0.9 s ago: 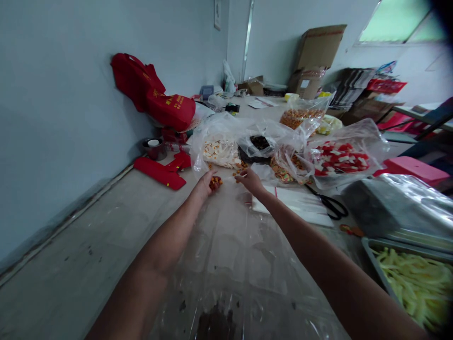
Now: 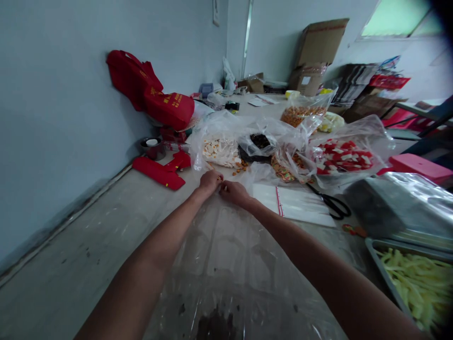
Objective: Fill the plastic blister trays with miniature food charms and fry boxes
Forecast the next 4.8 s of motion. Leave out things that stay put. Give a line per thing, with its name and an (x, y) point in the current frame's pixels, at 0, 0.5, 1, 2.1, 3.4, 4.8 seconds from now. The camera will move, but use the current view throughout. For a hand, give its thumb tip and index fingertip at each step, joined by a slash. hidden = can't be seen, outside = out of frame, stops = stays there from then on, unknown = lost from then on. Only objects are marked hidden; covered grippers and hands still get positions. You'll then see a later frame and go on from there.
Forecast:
handful of miniature orange food charms: (219, 178) (210, 175) (213, 184) (299, 259) (263, 279) (219, 294)
left hand: (221, 183)/(223, 180) (221, 172)/(216, 173) (217, 181)/(218, 181) (305, 257)/(304, 256) (271, 277)/(267, 272) (222, 291)/(222, 287)
right hand: (222, 189)/(224, 190) (263, 190)/(265, 190) (377, 258)/(372, 254) (336, 250)/(345, 255) (298, 248)/(296, 249) (281, 273)/(284, 265)

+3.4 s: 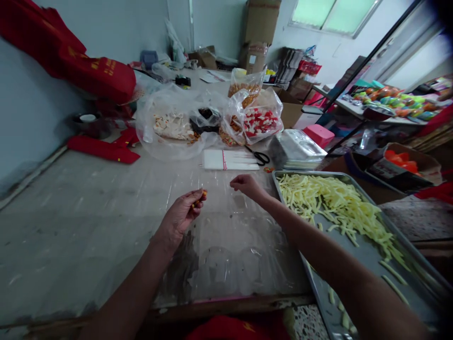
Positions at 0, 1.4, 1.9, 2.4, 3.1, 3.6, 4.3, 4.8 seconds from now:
handful of miniature orange food charms: (202, 196) (172, 211) (156, 211) (176, 196) (170, 201) (151, 211) (135, 217) (137, 216)
miniature orange fry box 1: hidden hidden (212, 183) (255, 189) stops
miniature orange fry box 3: hidden hidden hidden hidden (175, 188) (178, 182) (185, 187) (191, 190)
left hand: (205, 193)/(205, 193) (174, 208)/(175, 208) (159, 206)/(161, 206) (179, 192)/(180, 193) (177, 191)/(176, 190) (155, 196)/(158, 197) (131, 205)/(140, 201) (135, 203)/(139, 201)
right hand: (232, 184)/(231, 185) (212, 190)/(217, 189) (203, 180)/(206, 180) (205, 185)/(203, 184) (178, 185)/(180, 187) (180, 187)/(181, 183) (162, 187)/(164, 186) (150, 195)/(147, 193)

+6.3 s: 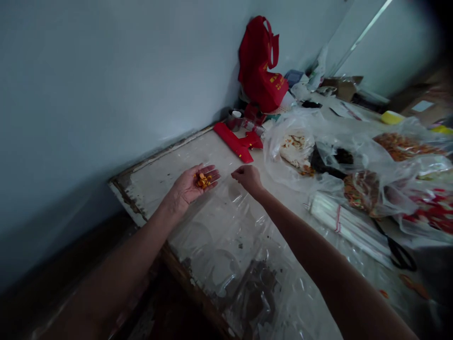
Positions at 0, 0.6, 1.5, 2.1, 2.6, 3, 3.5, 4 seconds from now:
handful of miniature orange food charms: (203, 180) (207, 183) (188, 167) (201, 176) (173, 178) (171, 157) (175, 159) (180, 161)
left hand: (204, 167)/(213, 168) (206, 169)/(215, 171) (183, 151)/(198, 155) (185, 151)/(205, 156) (171, 161)/(185, 163) (168, 144)/(180, 146) (170, 146)/(182, 149) (169, 143)/(185, 147)
right hand: (235, 175)/(234, 177) (224, 173)/(226, 173) (214, 164)/(215, 164) (192, 167)/(188, 164) (208, 138)/(213, 142) (199, 144)/(203, 145) (200, 150)/(202, 148) (178, 149)/(182, 153)

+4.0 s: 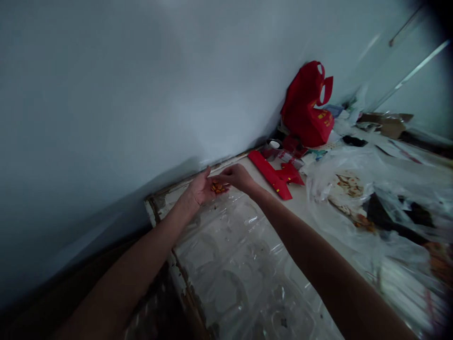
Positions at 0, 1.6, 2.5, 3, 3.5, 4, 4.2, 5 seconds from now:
handful of miniature orange food charms: (218, 188) (212, 184) (200, 206) (148, 202) (151, 203) (150, 203) (156, 203) (164, 212)
left hand: (210, 168)/(226, 175) (209, 171)/(216, 174) (202, 202)/(202, 192) (149, 195)/(144, 188) (144, 191)/(153, 186) (142, 191)/(154, 187) (145, 191)/(160, 187) (160, 199)/(169, 194)
right hand: (219, 176)/(221, 180) (224, 162)/(226, 163) (203, 196)/(202, 198) (186, 177)/(189, 179) (184, 180)/(185, 180) (182, 180)/(188, 179) (164, 189)/(165, 187) (200, 197)/(202, 198)

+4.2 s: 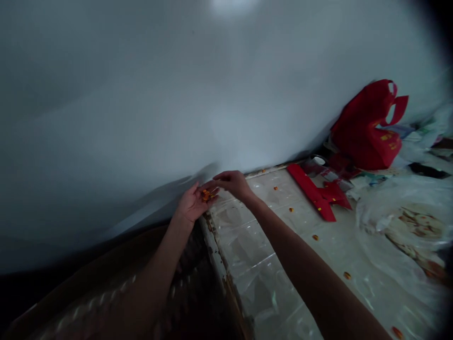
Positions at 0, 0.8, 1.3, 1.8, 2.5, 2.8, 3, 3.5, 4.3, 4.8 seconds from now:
handful of miniature orange food charms: (207, 195) (213, 204) (215, 205) (232, 213) (224, 226) (226, 227) (237, 234) (258, 242) (267, 252) (274, 259)
left hand: (199, 183)/(212, 182) (212, 192)/(218, 189) (212, 190)/(222, 189) (232, 206)/(240, 196) (225, 216)/(232, 209) (225, 213)/(235, 209) (234, 212)/(246, 212) (263, 237)/(271, 235) (259, 248)/(251, 243) (272, 258)/(272, 256)
right hand: (215, 184)/(214, 182) (243, 197)/(244, 199) (238, 200)/(241, 200) (244, 214)/(236, 209) (255, 231)/(249, 232) (252, 226)/(255, 224) (248, 232)/(241, 229) (285, 255)/(281, 248) (273, 269)/(271, 271) (284, 270)/(284, 259)

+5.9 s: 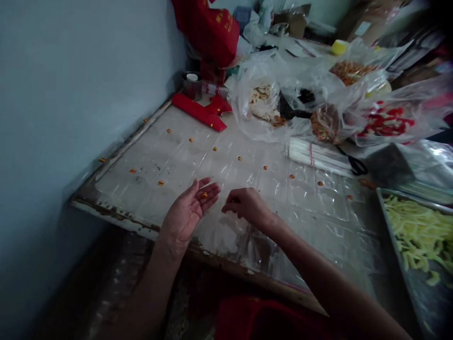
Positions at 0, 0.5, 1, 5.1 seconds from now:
left hand: (199, 179)/(209, 180) (268, 182)/(281, 191) (249, 197)/(240, 194) (251, 115)/(246, 113)
right hand: (224, 205)/(227, 206) (265, 205)/(259, 204) (260, 228)/(260, 233) unknown

